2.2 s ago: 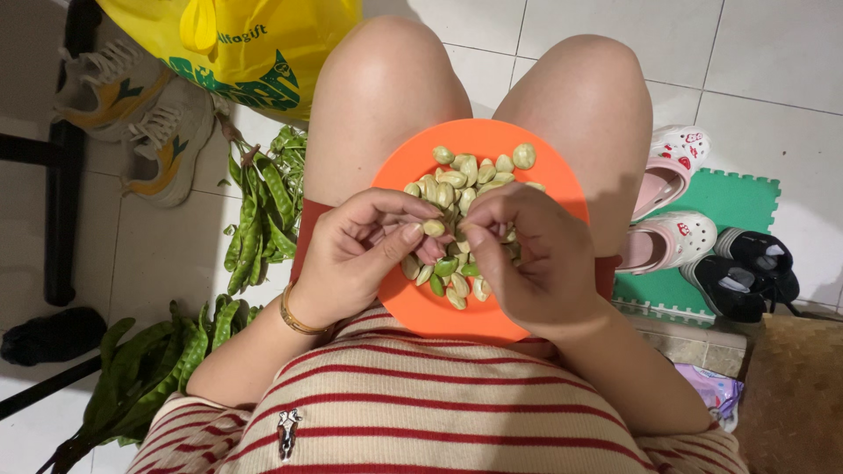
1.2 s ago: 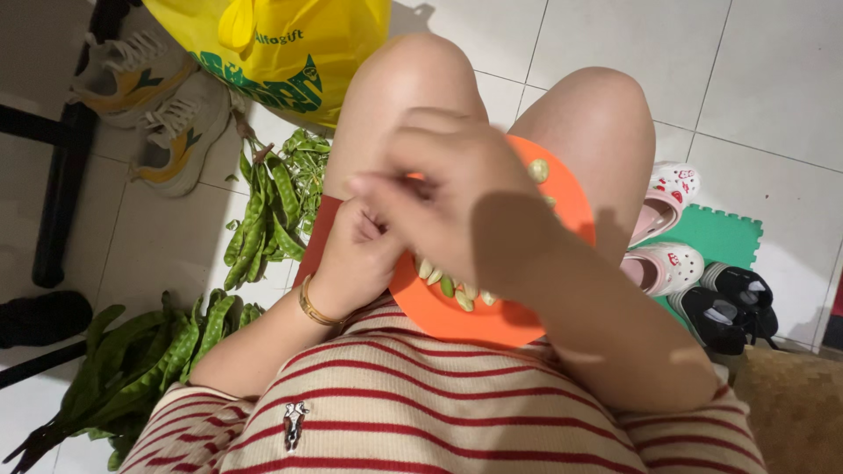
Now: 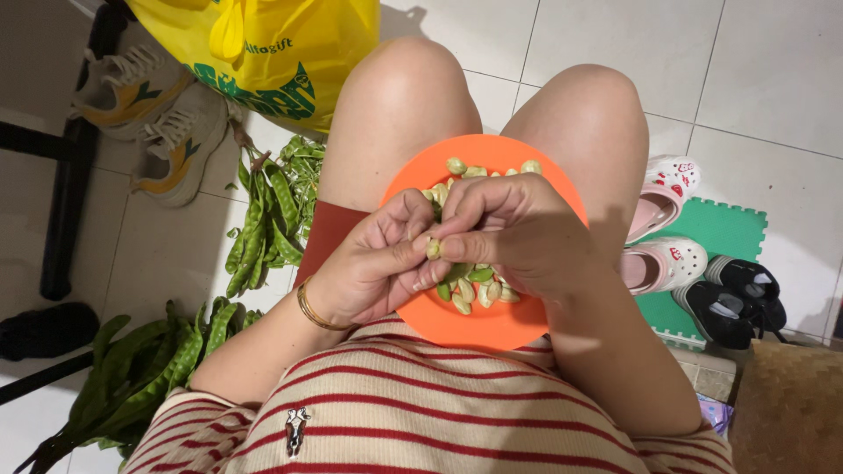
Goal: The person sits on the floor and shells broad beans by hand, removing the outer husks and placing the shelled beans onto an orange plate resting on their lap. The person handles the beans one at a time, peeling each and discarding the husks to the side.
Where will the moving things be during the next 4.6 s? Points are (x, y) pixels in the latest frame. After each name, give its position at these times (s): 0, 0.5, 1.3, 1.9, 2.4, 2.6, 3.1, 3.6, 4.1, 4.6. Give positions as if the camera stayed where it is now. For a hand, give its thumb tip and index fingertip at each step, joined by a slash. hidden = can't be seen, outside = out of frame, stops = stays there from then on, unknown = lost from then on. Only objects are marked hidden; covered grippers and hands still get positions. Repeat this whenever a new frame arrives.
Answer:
broad bean: (433, 248) (433, 242) (435, 221) (437, 222) (438, 220) (435, 223) stops
left hand: (423, 236)/(411, 233) (423, 233)/(415, 229) (433, 238)/(436, 212) (428, 236)/(430, 224) (428, 234)/(433, 200) (442, 240)/(428, 211) (422, 229)/(427, 203) (420, 231)/(434, 208) (413, 220)/(417, 198) (422, 232)/(407, 191)
right hand: (448, 245)/(451, 237) (447, 240)/(459, 231) (457, 220)/(458, 218) (457, 216)/(456, 219) (458, 220)/(461, 219) (457, 224)/(462, 222) (466, 216)/(466, 213) (468, 215)/(465, 213) (473, 216)/(468, 213) (453, 228)/(445, 210)

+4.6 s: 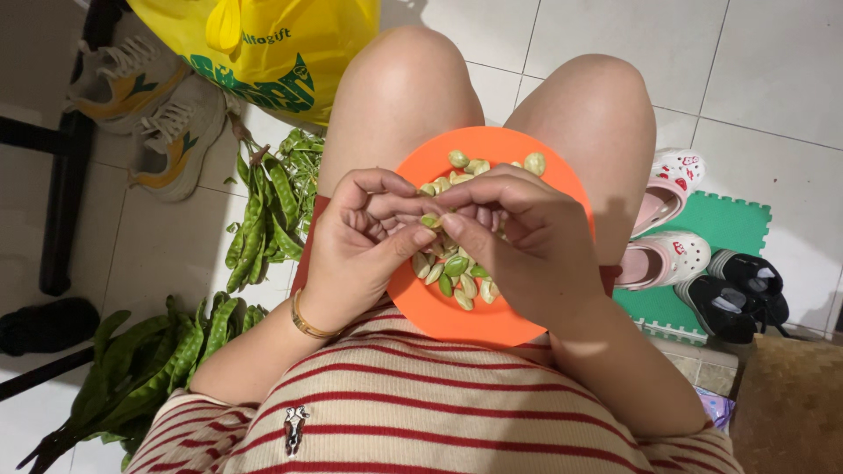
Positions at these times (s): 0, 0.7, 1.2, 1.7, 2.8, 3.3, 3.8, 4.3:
left hand: (421, 230)/(405, 189) (421, 228)/(428, 205) (418, 228)/(430, 210) (426, 226)/(426, 201) (417, 218)/(421, 188) (410, 222)/(424, 202) (427, 221)/(416, 209) (414, 230)/(398, 228)
right hand: (453, 226)/(444, 208) (458, 214)/(452, 211) (462, 206)/(453, 209) (475, 197)/(466, 196) (450, 217)/(451, 211) (464, 207)/(462, 201) (461, 210)/(458, 202) (482, 200)/(474, 200)

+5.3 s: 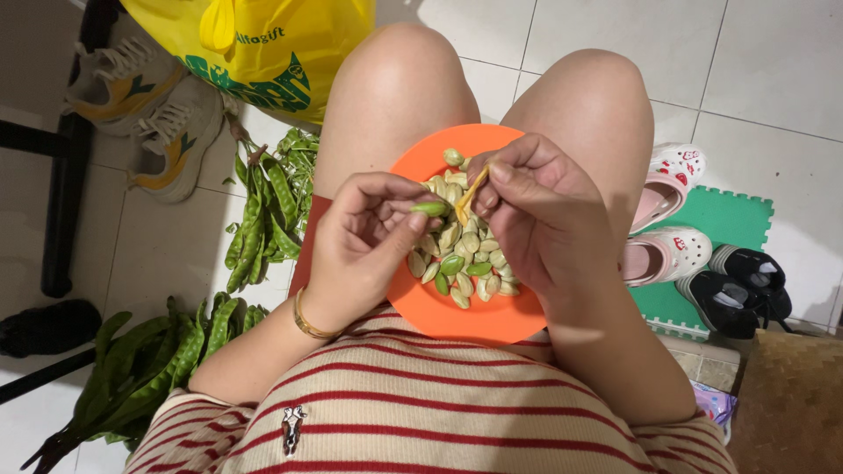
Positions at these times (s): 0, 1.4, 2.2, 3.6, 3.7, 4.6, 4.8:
broad bean: (429, 208) hidden (434, 219) (454, 207) stops
yellowish bean husk: (469, 195) hidden (252, 156) hidden hidden hidden hidden
left hand: (417, 220)/(413, 193) (408, 210)/(398, 205) (256, 156)/(252, 144) (397, 250)/(399, 237) (398, 253)/(402, 238) (398, 261)/(412, 236) (392, 261)/(413, 230)
right hand: (502, 171)/(506, 165) (474, 212)/(454, 152) (447, 228)/(437, 212) (482, 247)/(479, 219) (484, 246)/(482, 219) (499, 238)/(494, 224) (500, 237)/(495, 223)

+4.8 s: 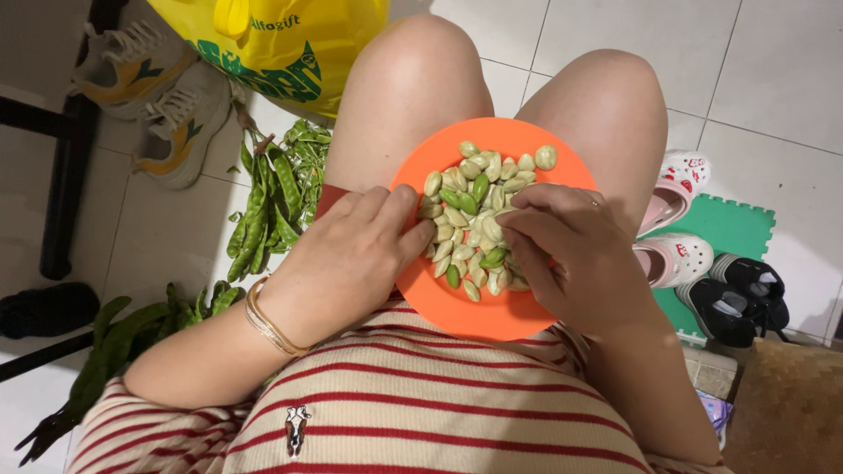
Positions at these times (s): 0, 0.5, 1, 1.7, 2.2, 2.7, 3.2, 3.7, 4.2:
broad bean: hidden hidden hidden hidden hidden (464, 196) (456, 201) (451, 208) (452, 218)
left hand: (402, 256)/(424, 225) (418, 253)/(412, 238) (410, 265)/(419, 236) (413, 256)/(410, 232) (422, 219)/(420, 194) (437, 218)/(437, 184) (446, 217)/(444, 203) (442, 222)/(437, 211) (434, 223)/(427, 225)
right hand: (512, 236)/(508, 221) (508, 225)/(502, 189) (505, 217)/(502, 185) (443, 197)/(447, 178) (443, 203)/(438, 191) (476, 198)/(469, 181) (495, 201)/(476, 180) (479, 210)/(469, 202) (481, 222)/(471, 211)

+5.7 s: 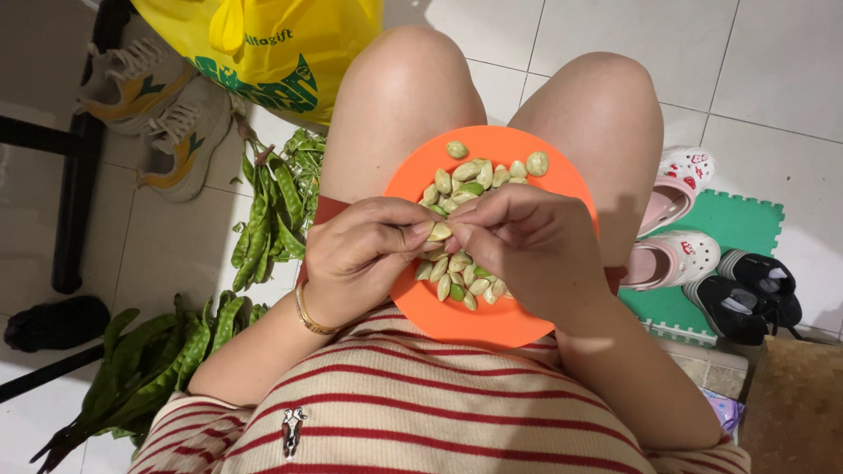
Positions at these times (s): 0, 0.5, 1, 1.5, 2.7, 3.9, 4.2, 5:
left hand: (426, 232)/(415, 238) (422, 232)/(409, 234) (423, 232)/(412, 228) (423, 235)/(412, 232) (421, 237)/(423, 209) (437, 240)/(424, 230) (433, 235)/(428, 221) (426, 233)/(419, 189)
right hand: (468, 235)/(465, 230) (463, 234)/(456, 224) (456, 236)/(456, 223) (461, 237)/(461, 227) (468, 224)/(464, 216) (463, 213)/(464, 219) stops

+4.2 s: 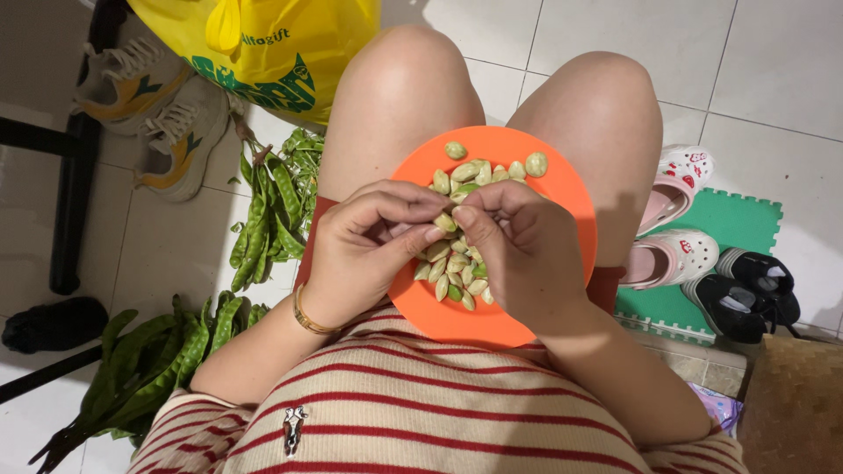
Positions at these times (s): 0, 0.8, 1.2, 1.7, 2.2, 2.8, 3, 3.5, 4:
left hand: (434, 234)/(429, 219) (427, 232)/(420, 188) (425, 234)/(421, 194) (427, 227)/(419, 209) (434, 234)/(422, 227) (431, 231)/(420, 223) (427, 229)/(420, 217) (429, 230)/(426, 220) (430, 229)/(434, 199)

